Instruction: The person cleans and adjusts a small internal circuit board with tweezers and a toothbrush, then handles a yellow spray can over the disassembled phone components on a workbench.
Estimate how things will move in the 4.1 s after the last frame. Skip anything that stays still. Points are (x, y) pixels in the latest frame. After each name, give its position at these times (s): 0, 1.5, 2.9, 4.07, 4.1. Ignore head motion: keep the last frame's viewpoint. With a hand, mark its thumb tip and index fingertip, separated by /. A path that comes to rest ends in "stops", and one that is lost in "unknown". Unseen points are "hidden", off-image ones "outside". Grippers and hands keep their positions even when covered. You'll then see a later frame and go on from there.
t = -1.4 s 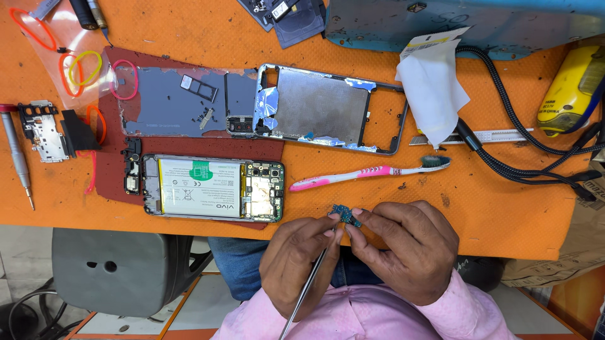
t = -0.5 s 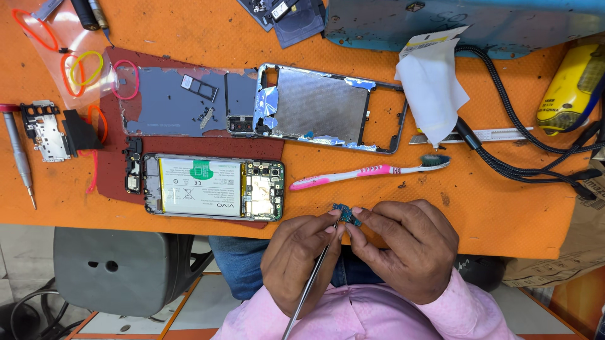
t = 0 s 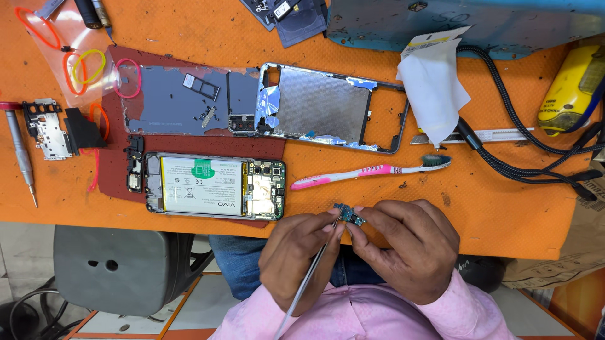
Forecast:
metal tweezers: (308, 278) (334, 289) (328, 287) (322, 280) (322, 280)
left hand: (340, 228)/(325, 231) (347, 245)/(345, 228) (348, 231)/(339, 235) stops

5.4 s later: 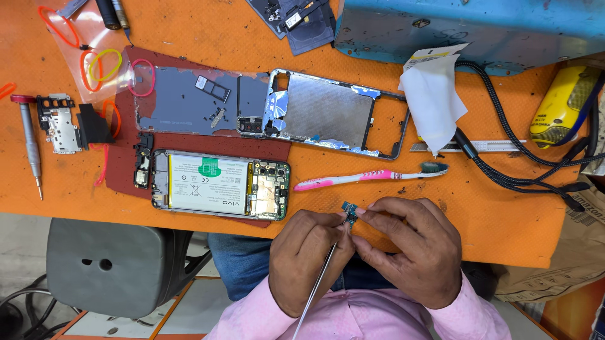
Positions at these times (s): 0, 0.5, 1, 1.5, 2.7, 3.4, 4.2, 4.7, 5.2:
metal tweezers: (320, 280) (299, 271) (303, 274) (295, 267) (289, 258) (295, 261) (296, 260) (293, 255) (282, 265)
left hand: (348, 234)/(337, 234) (331, 236)/(323, 227) (326, 241)/(323, 228) (337, 242)/(319, 220) (337, 230)/(314, 219) (343, 231)/(323, 221) (343, 230)/(321, 221) (343, 230)/(323, 219) (334, 241)/(314, 231)
right hand: (356, 237)/(365, 213) (341, 245)/(366, 206) (363, 236)/(364, 199) (365, 229)/(362, 204) (364, 227)/(369, 207) stops

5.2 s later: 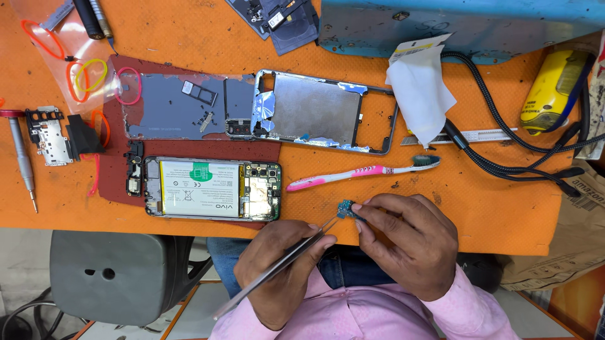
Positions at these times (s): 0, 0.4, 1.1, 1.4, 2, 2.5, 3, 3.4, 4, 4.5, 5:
metal tweezers: (278, 266) (286, 272) (299, 271) (294, 266) (295, 269) (293, 267) (288, 261) (287, 259) (293, 267) (284, 261) (293, 272)
left hand: (329, 241)/(308, 232) (331, 232)/(313, 223) (341, 226)/(325, 223) (339, 223)/(322, 219) (337, 221)/(318, 218) (337, 221)/(317, 218) (336, 220)/(317, 217) (337, 220)/(318, 218) (336, 220)/(318, 219) (331, 218)/(313, 217) (335, 226)/(313, 225)

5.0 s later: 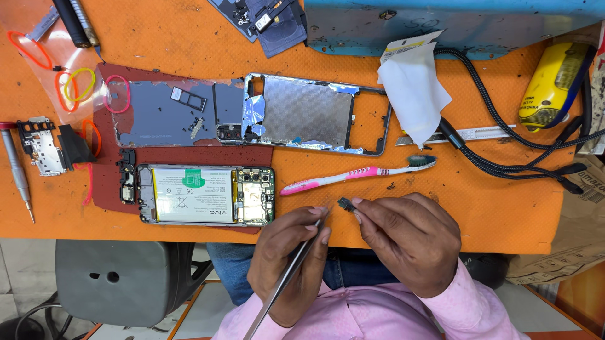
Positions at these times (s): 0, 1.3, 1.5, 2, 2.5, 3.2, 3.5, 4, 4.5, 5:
metal tweezers: (286, 277) (318, 272) (318, 270) (317, 273) (317, 274) (322, 273) (324, 268) (324, 270) (322, 273) (312, 271)
left hand: (329, 228)/(305, 228) (343, 232)/(332, 235) (345, 232)/(333, 235) (348, 235)/(338, 237) (348, 236)/(337, 235) (352, 233)/(340, 234) (352, 230)/(341, 233) (352, 232)/(343, 232) (350, 230)/(338, 232) (341, 234)/(324, 238)
right hand: (359, 213)/(361, 195) (361, 216)/(365, 194) (361, 216)/(366, 193) (369, 217)/(365, 193) (369, 217)/(365, 194) (365, 215)/(376, 183) (366, 215)/(376, 185) (366, 215)/(376, 186) (366, 213)/(375, 188) (363, 216)/(368, 196)

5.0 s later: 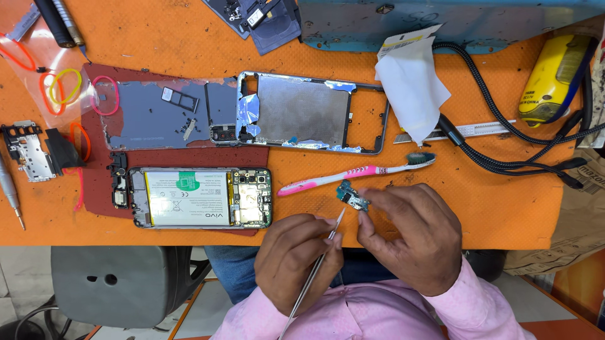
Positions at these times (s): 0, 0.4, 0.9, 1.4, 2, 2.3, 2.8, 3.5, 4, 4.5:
small blue circuit board: (352, 196) (349, 200) (337, 193) (344, 200) stops
right hand: (363, 215)/(368, 194) (374, 218)/(353, 189) (344, 222)/(366, 202) (349, 210)/(360, 189) (350, 212)/(360, 195) (349, 215)/(362, 195) stops

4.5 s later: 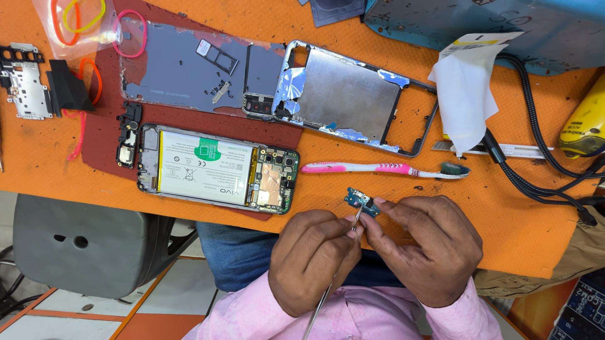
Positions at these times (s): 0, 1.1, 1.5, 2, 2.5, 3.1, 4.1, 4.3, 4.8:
metal tweezers: (334, 275) (324, 294) (291, 308) (96, 172) (438, 249) (523, 212) stops
pink and white toothbrush: (385, 167) (385, 167) (385, 167) (385, 167) (385, 167) (385, 167) (318, 222) (305, 232) (313, 235)
left hand: (355, 229)/(345, 235) (379, 285)/(363, 260) (332, 293)/(322, 272) (117, 138)/(113, 123) (381, 234)/(362, 243) (498, 265)/(513, 223) (323, 246)/(360, 209) (308, 253)/(341, 214) (310, 260)/(342, 217)
right hand: (367, 216)/(386, 199) (381, 258)/(382, 233) (430, 235)/(447, 231) (438, 228)/(450, 224) (580, 286)/(556, 235) (539, 238)/(558, 231) (375, 224)/(389, 205) (371, 221)/(377, 202) (375, 218)/(379, 203)

